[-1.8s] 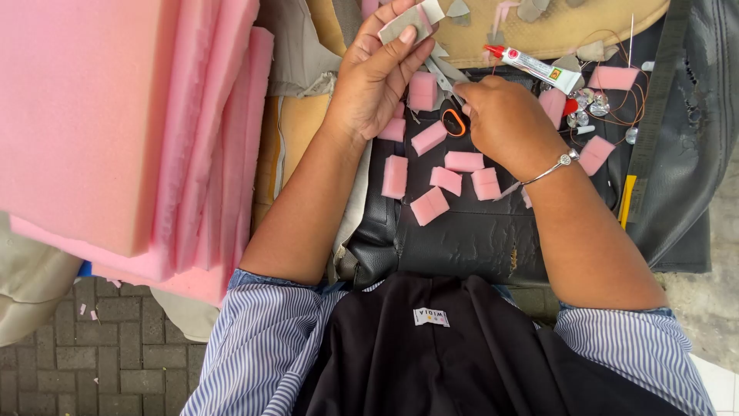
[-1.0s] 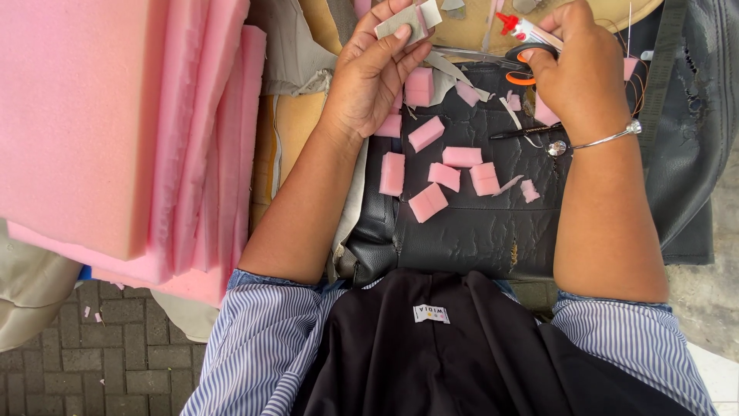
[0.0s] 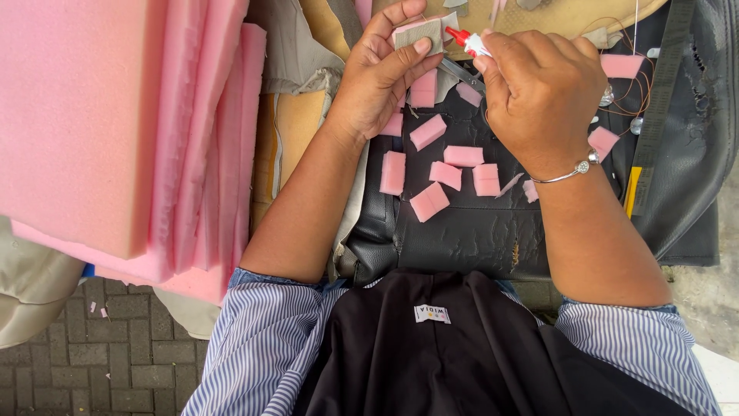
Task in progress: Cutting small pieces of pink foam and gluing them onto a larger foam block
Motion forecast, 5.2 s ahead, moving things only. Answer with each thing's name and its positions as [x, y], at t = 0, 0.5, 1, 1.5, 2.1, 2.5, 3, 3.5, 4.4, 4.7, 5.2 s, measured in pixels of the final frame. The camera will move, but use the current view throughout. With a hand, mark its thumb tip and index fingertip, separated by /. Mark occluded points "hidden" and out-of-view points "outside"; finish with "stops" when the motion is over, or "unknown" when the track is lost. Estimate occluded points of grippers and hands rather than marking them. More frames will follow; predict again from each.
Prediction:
pink foam block with grey fabric cover: [419, 37] [422, 40] [421, 42] [423, 41] [424, 49] [426, 53] [424, 54] [426, 50] [429, 41] stops
white glue tube with red nozzle: [479, 45] [484, 45] [483, 51] [483, 52] [479, 54] [478, 61] [478, 63] [534, 37] [521, 44] [529, 30] [529, 30]
left hand: [426, 45]/[421, 6] [429, 46]/[425, 5] [427, 47]/[423, 7] [428, 47]/[427, 9] [430, 51]/[431, 14] [430, 49]/[433, 17] [428, 51]/[433, 16] [429, 50]/[431, 14] [426, 47]/[425, 9] [427, 49]/[424, 10] [430, 52]/[430, 14]
right hand: [482, 50]/[485, 43] [489, 44]/[490, 43] [496, 50]/[488, 46] [487, 49]/[485, 42] [477, 50]/[481, 43] [481, 54]/[480, 49] [476, 56]/[480, 51] [535, 33]/outside [478, 67]/[475, 14] [466, 72]/[457, 32] [464, 62]/[472, 23]

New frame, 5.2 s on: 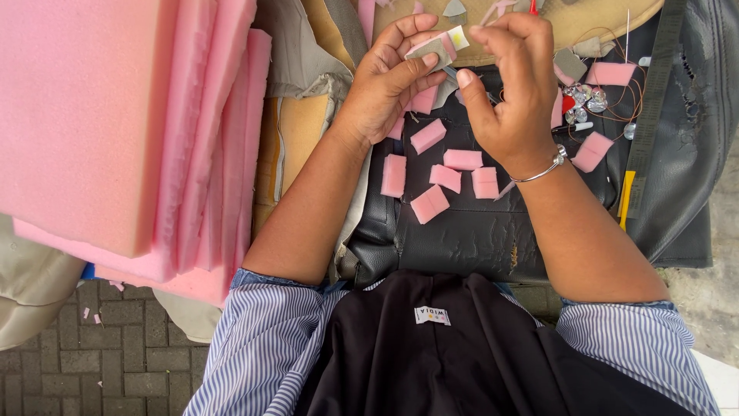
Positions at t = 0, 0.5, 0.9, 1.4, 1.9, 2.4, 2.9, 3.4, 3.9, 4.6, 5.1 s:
pink foam block with grey fabric cover: [432, 51] [429, 50] [429, 49] [428, 48] [430, 50] [441, 57] [443, 62] [445, 60] [408, 38] [401, 32] [399, 23]
scissors with orange and black handles: [454, 76] [454, 76] [454, 76] [454, 76] hidden hidden hidden hidden [481, 93] [479, 69] [457, 62]
left hand: [432, 58]/[433, 21] [437, 59]/[429, 18] [438, 60]/[432, 16] [434, 57]/[429, 16] [443, 66]/[434, 21] [437, 49]/[454, 41] [453, 75]/[456, 46] [453, 72]/[460, 43] [412, 38]/[413, 23] [400, 30]/[402, 8] [392, 24]/outside
right hand: [466, 66]/[475, 29] [449, 79]/[443, 44] [450, 82]/[445, 44] [455, 76]/[452, 41] [455, 71]/[454, 48] [463, 62]/[467, 55] [477, 59]/[474, 59] [458, 67]/[481, 46] [517, 106]/[505, 98] [501, 96]/[482, 72] [473, 89]/[473, 53]

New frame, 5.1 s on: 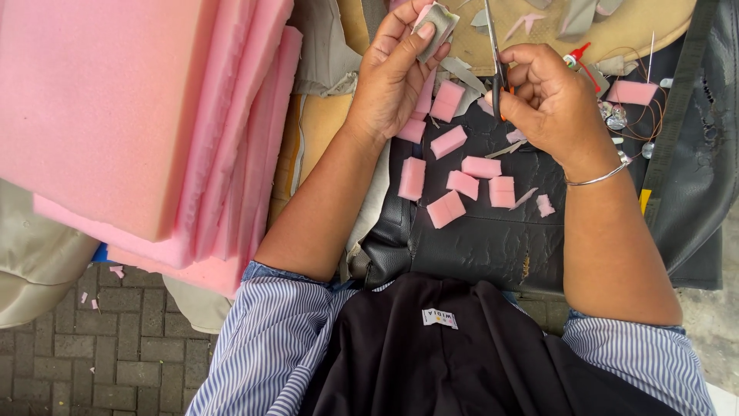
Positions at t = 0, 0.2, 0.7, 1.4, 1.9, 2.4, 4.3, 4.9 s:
pink foam block with grey fabric cover: [434, 29] [437, 30] [449, 40] [448, 46] [448, 50] [445, 49] [432, 46] [430, 46]
scissors with orange and black handles: [498, 69] [498, 67] [484, 67] [488, 72] [487, 76] [513, 64] [472, 93] [470, 95]
left hand: [427, 29]/[430, 5] [430, 30]/[433, 9] [444, 42]/[451, 15] [449, 51]/[449, 14] [450, 54]/[449, 15] [455, 60]/[455, 32] [420, 40]/[413, 27] [422, 39]/[414, 29]
right hand: [499, 97]/[502, 63] [484, 103]/[505, 66] [470, 99]/[491, 70] [470, 106]/[498, 76] [473, 106]/[497, 83] [494, 83]/[517, 60] [505, 66]/[507, 57] [488, 76]/[491, 75]

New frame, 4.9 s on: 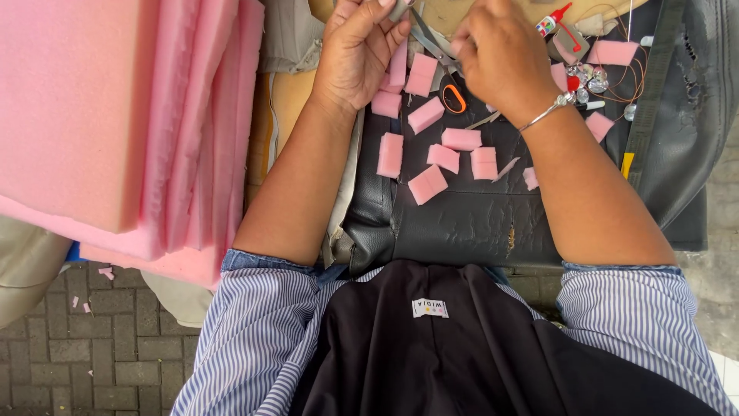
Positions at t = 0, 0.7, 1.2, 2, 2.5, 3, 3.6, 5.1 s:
pink foam block with grey fabric cover: [398, 8] [400, 5] [402, 5] [425, 23] [431, 19] [427, 11] [402, 14] [379, 19]
scissors with orange and black handles: [446, 61] hidden hidden hidden [509, 47] [509, 47] [509, 47] [416, 35]
small grey fabric scrap: hidden hidden [463, 32] outside outside [449, 23] [418, 7] outside
left hand: [389, 0]/outside [394, 3]/outside [399, 7]/outside [423, 18]/outside [432, 23]/outside [430, 21]/outside [413, 26]/outside outside
right hand: [463, 41]/[466, 40] [467, 35]/outside [463, 56]/[447, 41] [473, 3]/outside outside [452, 40]/[454, 35] [558, 27]/[550, 29] [420, 63]/[408, 47]

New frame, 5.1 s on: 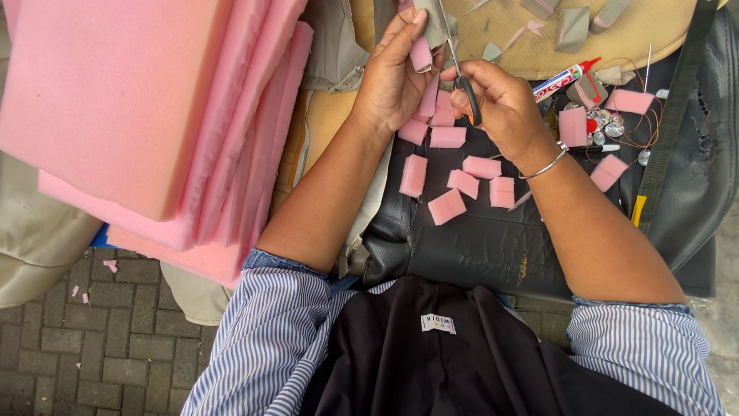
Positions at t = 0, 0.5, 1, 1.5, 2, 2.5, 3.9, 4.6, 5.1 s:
pink foam block with grey fabric cover: [420, 52] [426, 59] [427, 62] [432, 68] [423, 72] [427, 89] [426, 71] [459, 60] [464, 72]
scissors with orange and black handles: [457, 69] [459, 71] [460, 71] [465, 69] [489, 66] [493, 83] stops
small grey fabric scrap: [433, 22] [442, 27] [441, 32] [449, 41] [444, 52] [452, 80] [446, 134] [469, 84] [477, 73]
left hand: [422, 18]/[421, 14] [431, 22]/[435, 28] [434, 26]/[441, 29] [442, 31]/[447, 36] [444, 40]/[439, 40] [458, 66]/[458, 62] [438, 35]/[444, 44] [454, 45]/[459, 40] [463, 51]/[480, 45]
right hand: [455, 94]/[445, 79] [454, 92]/[448, 90] [450, 93]/[450, 88] [454, 86]/[452, 84] [485, 84]/[476, 77] [492, 103]/[485, 97] [490, 110]/[496, 73] [479, 84]/[477, 79] [479, 77]/[492, 58]

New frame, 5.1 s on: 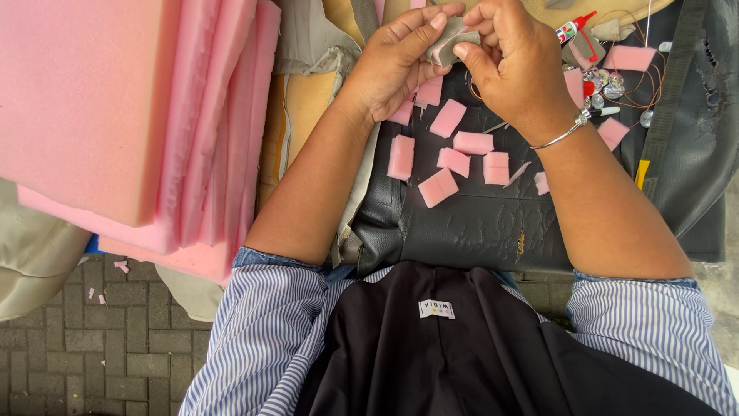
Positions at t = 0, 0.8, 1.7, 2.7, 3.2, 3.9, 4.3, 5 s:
pink foam block with grey fabric cover: [445, 40] [427, 15] [437, 22] [444, 11] [444, 7] [446, 12] [435, 3] [434, 2]
white glue tube with red nozzle: [566, 32] [527, 62] [535, 9] outside outside outside outside outside
left hand: [441, 18]/[461, 8] [419, 30]/outside [449, 44]/outside [435, 22]/outside [433, 18]/outside [435, 23]/outside [425, 19]/outside [425, 19]/outside
right hand: [461, 45]/[473, 22] [548, 38]/[530, 27] outside outside outside outside outside outside

